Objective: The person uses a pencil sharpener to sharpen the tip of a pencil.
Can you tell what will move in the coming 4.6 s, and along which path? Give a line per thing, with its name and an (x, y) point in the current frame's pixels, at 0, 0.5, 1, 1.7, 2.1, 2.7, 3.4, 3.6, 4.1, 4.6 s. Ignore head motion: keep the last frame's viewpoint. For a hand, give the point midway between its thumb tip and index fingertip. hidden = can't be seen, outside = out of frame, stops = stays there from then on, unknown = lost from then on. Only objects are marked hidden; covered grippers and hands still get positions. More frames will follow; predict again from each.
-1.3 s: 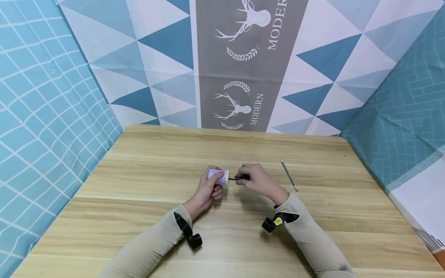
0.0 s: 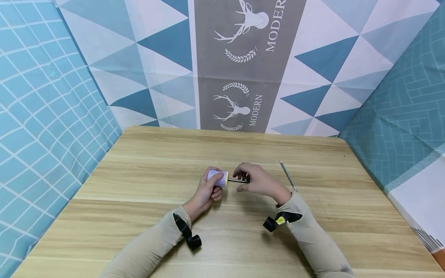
dark blue and silver striped pencil: (239, 181) (238, 180) (239, 181) (241, 183) (250, 185) (267, 173) (289, 159) (295, 162) (303, 173) (303, 177)
right hand: (232, 184) (231, 184) (232, 184) (237, 186) (244, 186) (261, 171) (286, 158) (292, 160) (299, 169) (299, 174)

